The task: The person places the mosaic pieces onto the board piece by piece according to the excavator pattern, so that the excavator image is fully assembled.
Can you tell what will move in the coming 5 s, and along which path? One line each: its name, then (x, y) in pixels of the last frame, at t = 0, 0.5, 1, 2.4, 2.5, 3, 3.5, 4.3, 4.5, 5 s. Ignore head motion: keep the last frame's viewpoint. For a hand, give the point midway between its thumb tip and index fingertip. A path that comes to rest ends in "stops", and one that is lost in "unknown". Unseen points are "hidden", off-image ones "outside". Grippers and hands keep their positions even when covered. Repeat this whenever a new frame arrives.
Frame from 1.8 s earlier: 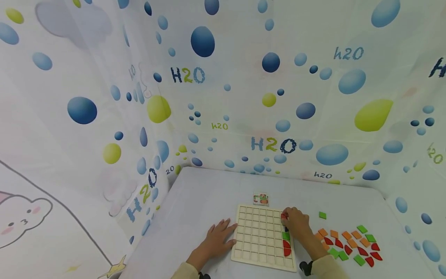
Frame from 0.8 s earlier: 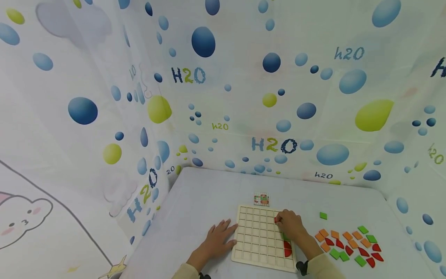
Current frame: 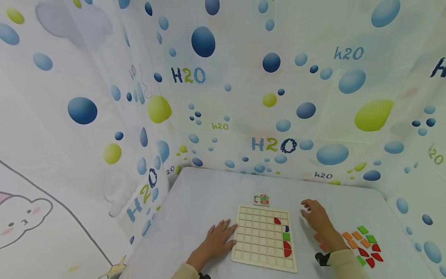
green square mosaic piece: (322, 216) (322, 217) (319, 216) (279, 224) (277, 225) stops
right hand: (296, 209) (317, 217) (314, 215) (272, 224) (271, 225) (271, 229) (272, 230) (272, 230) (273, 230) (306, 227)

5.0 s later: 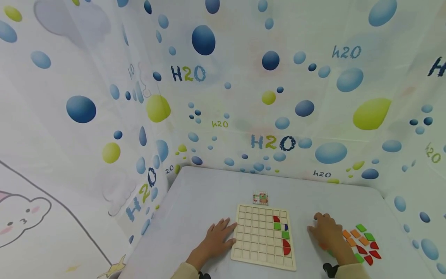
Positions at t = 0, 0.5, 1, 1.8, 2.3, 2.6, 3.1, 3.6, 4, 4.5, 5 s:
orange square mosaic piece: (320, 230) (318, 229) (316, 228) (297, 225) (281, 229) (277, 232) stops
right hand: (305, 225) (308, 227) (311, 229) (291, 226) (274, 229) (270, 233) (269, 235) (271, 236) (271, 236) (275, 234) (309, 237)

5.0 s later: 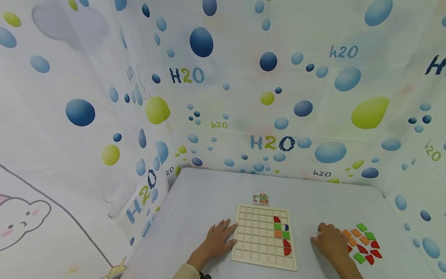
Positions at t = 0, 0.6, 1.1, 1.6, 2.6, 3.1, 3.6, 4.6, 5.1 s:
orange square mosaic piece: (320, 237) (318, 235) (315, 236) (312, 233) (290, 234) (279, 240) stops
right hand: (309, 237) (311, 237) (310, 239) (307, 235) (285, 235) (273, 245) stops

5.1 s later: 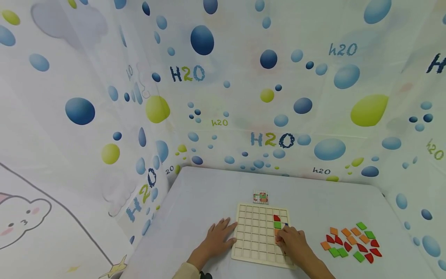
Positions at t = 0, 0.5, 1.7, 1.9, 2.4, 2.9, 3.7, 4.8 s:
orange square mosaic piece: (334, 231) (334, 231) (328, 229) (326, 229) (314, 228) (304, 239) (281, 248) (279, 249)
right hand: (272, 244) (291, 238) (322, 230) (319, 228) (308, 229) (298, 239) (273, 248) (272, 252)

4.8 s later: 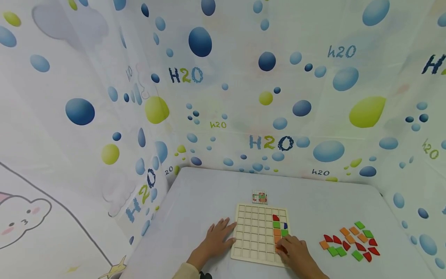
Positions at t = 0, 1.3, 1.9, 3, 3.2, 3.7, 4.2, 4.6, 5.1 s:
orange square mosaic piece: (324, 245) (320, 242) (317, 240) (294, 214) (284, 212) (269, 215) stops
right hand: (271, 252) (315, 242) (312, 242) (289, 215) (278, 214) (262, 216) (262, 218) (263, 220) (278, 219)

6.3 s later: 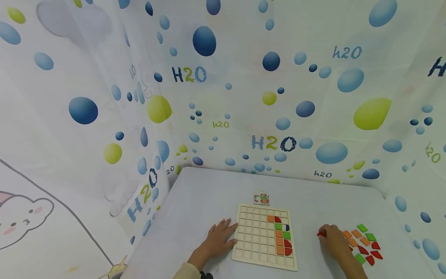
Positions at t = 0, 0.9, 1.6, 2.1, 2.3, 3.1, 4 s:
red quarter-circle mosaic piece: (321, 233) (316, 231) (293, 219) (274, 222) (273, 225) stops
right hand: (315, 235) (313, 233) (288, 221) (269, 223) (269, 226) (265, 226) (264, 227)

